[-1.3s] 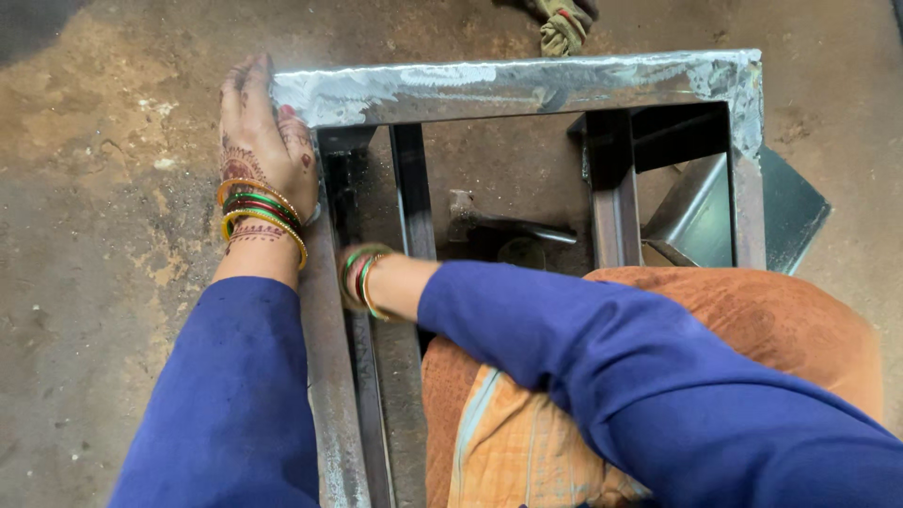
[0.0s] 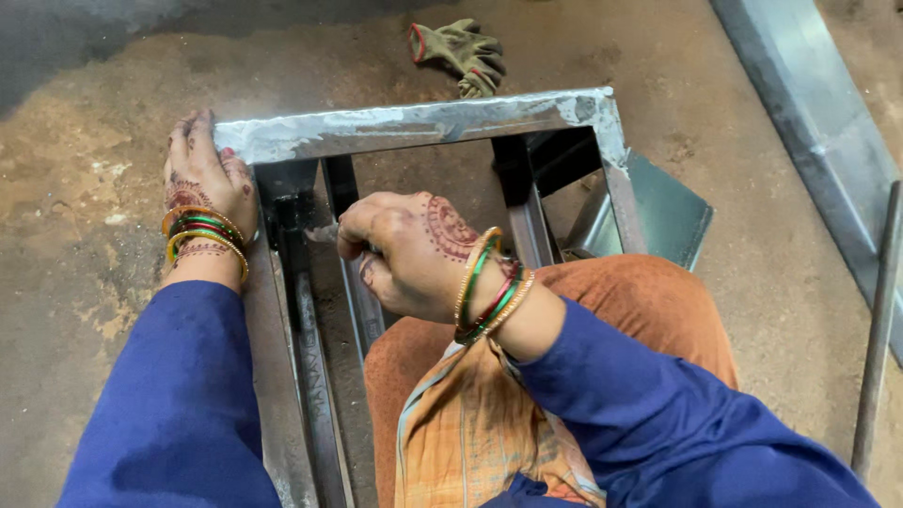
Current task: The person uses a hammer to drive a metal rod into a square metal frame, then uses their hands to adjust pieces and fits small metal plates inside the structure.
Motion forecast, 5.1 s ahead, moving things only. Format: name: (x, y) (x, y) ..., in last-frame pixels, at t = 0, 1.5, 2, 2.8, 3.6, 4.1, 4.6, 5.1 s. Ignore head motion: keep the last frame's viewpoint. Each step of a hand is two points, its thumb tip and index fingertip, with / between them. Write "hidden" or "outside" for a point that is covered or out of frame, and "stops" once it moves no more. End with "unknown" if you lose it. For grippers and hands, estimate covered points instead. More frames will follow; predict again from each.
steel chisel rod: (327, 234) (372, 195) (474, 205) (564, 196) (597, 160) hidden hidden hidden
left hand: (225, 161)/(202, 113) (233, 159)/(198, 116) (228, 161)/(195, 121) (217, 171)/(183, 134) (217, 168)/(143, 127) (366, 137)/(325, 87) (332, 162)/(300, 139) (325, 160)/(301, 138)
right hand: (378, 262)/(359, 254) (405, 246)/(388, 236) (528, 236)/(505, 229) (584, 212)/(584, 203) (620, 154)/(640, 142) (551, 197)/(545, 195) (543, 252)/(541, 248) (543, 285)/(543, 282)

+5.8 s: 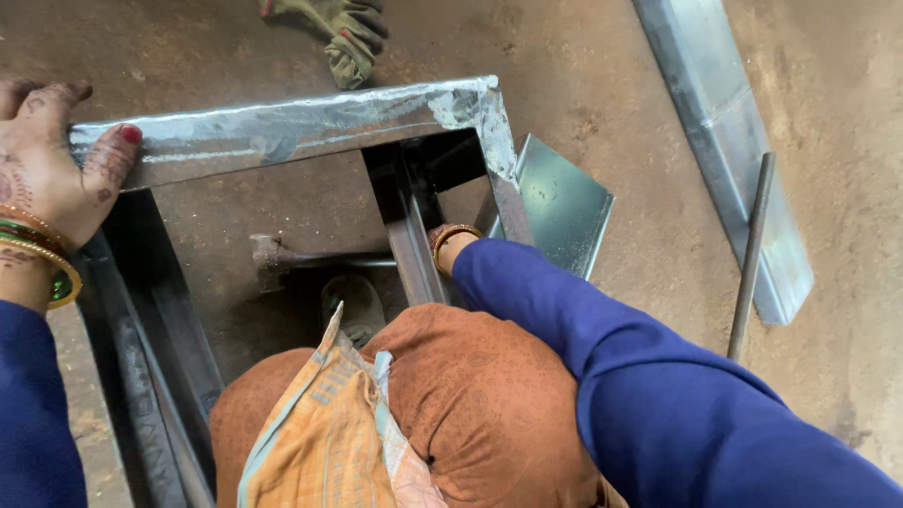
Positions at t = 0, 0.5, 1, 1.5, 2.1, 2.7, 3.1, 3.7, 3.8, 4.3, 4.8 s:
left hand: (112, 138)/(67, 104) (114, 135)/(64, 108) (126, 136)/(80, 107) (117, 129)/(78, 106) (102, 133)/(75, 111) (132, 143)/(80, 116) (137, 142)/(87, 117) (132, 148)/(86, 118) (124, 142)/(81, 115) (70, 116)/(94, 109) (73, 132)/(80, 118)
right hand: (443, 261)/(448, 259) (443, 256)/(449, 257) (443, 235)/(446, 237) (450, 257)/(455, 254) (437, 229)/(443, 230) (465, 181)/(455, 174) (436, 176)/(444, 181) (442, 178)/(440, 177) (437, 193)/(438, 195) (424, 254)/(429, 246) (426, 251)/(424, 254)

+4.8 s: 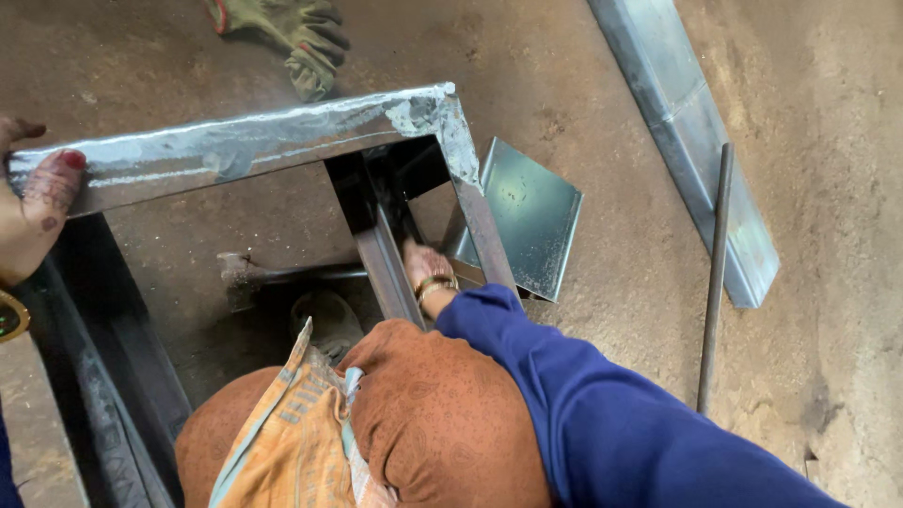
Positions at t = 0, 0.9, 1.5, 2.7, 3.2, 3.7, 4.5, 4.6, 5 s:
left hand: (49, 160)/(56, 146) (96, 165)/(59, 155) (125, 134)/(71, 95) (380, 110)/(334, 118) (381, 110)/(336, 115) stops
right hand: (415, 257)/(413, 260) (417, 241)/(421, 255) (418, 252)/(418, 256) (412, 242)/(421, 231) (410, 234)/(415, 234) (417, 247)/(423, 236) (411, 246)/(416, 235) (419, 241)/(424, 233) (415, 238)/(421, 227)

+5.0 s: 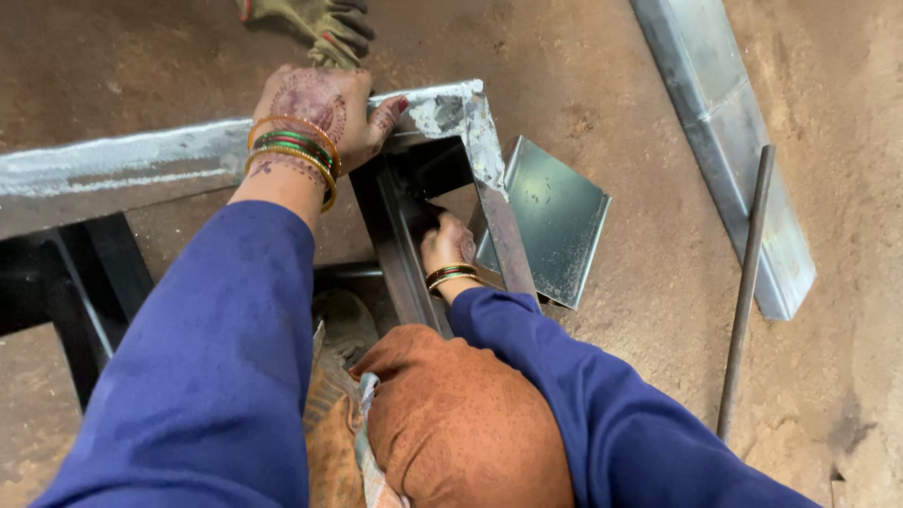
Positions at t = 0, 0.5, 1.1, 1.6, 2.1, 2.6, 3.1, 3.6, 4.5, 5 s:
steel chisel rod: (429, 214) (440, 227) (440, 251) (444, 235) (436, 238) (457, 240) (406, 292) (403, 257) (321, 337) (96, 348)
metal-handled hammer: (329, 271) (329, 271) (329, 271) (329, 271) (329, 271) (329, 271) (329, 271) (329, 271) (329, 271) (323, 247)
left hand: (406, 104)/(357, 101) (407, 98)/(358, 98) (403, 92)/(352, 89) (402, 94)/(352, 89) (404, 98)/(360, 93) (396, 258)/(375, 216) (445, 305)/(473, 273) (402, 281)/(420, 253) (354, 318)/(336, 345) (152, 406)/(121, 437)
right hand: (432, 229)/(439, 218) (445, 243)/(448, 226) (442, 263)/(444, 246) (446, 247)/(445, 220) (440, 257)/(434, 238) (471, 252)/(461, 251) (480, 384)/(471, 353) (494, 367)/(485, 323) (435, 365)/(412, 352) (362, 257)/(361, 248)

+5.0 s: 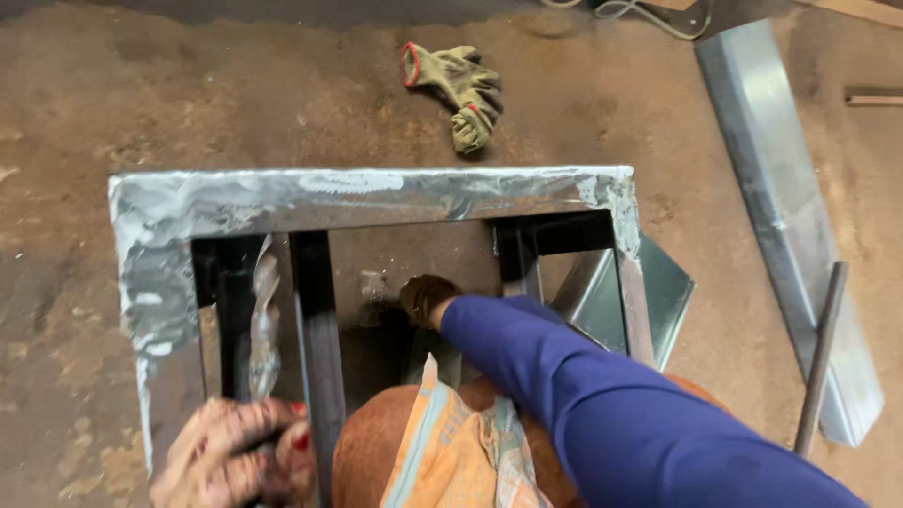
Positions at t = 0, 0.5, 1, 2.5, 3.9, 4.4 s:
steel chisel rod: (264, 360) hidden hidden (531, 328) (540, 333) (541, 323)
metal-handled hammer: (392, 299) (380, 297) (543, 364) (726, 437) outside (675, 459)
right hand: (419, 314)/(417, 305) (391, 304)/(386, 284) (565, 364)/(561, 338) (685, 442)/(689, 412) (669, 461)/(668, 444) (661, 426)/(672, 412)

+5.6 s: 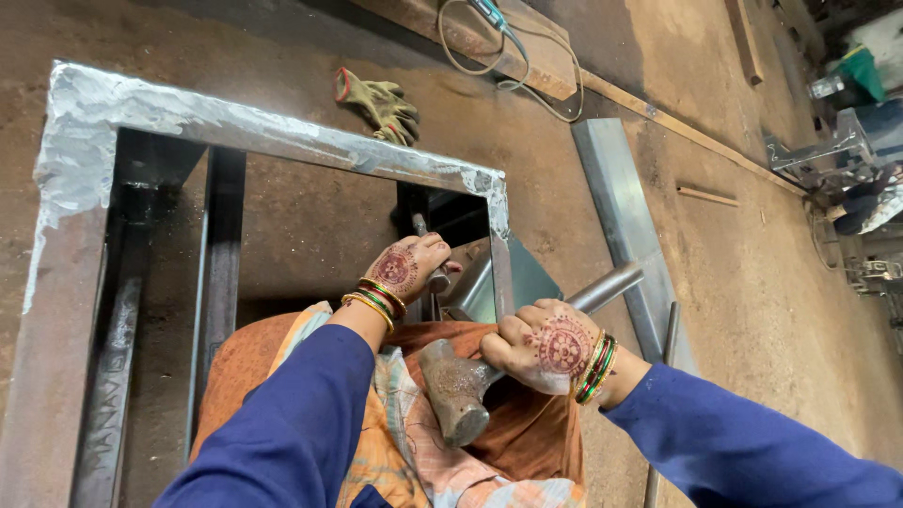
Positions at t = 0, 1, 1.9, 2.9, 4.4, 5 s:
metal-handled hammer: (491, 370) (505, 372) (506, 401) (483, 358) (480, 359) (485, 294)
left hand: (447, 268)/(443, 262) (447, 263)/(442, 256) (449, 261)/(441, 255) (452, 250)/(436, 243) (452, 250)/(438, 250) (436, 250)/(435, 245)
right hand: (504, 353)/(510, 348) (507, 343)/(509, 334) (510, 357)/(515, 345) (497, 338)/(501, 334) (496, 341)/(503, 336) (499, 304)/(508, 284)

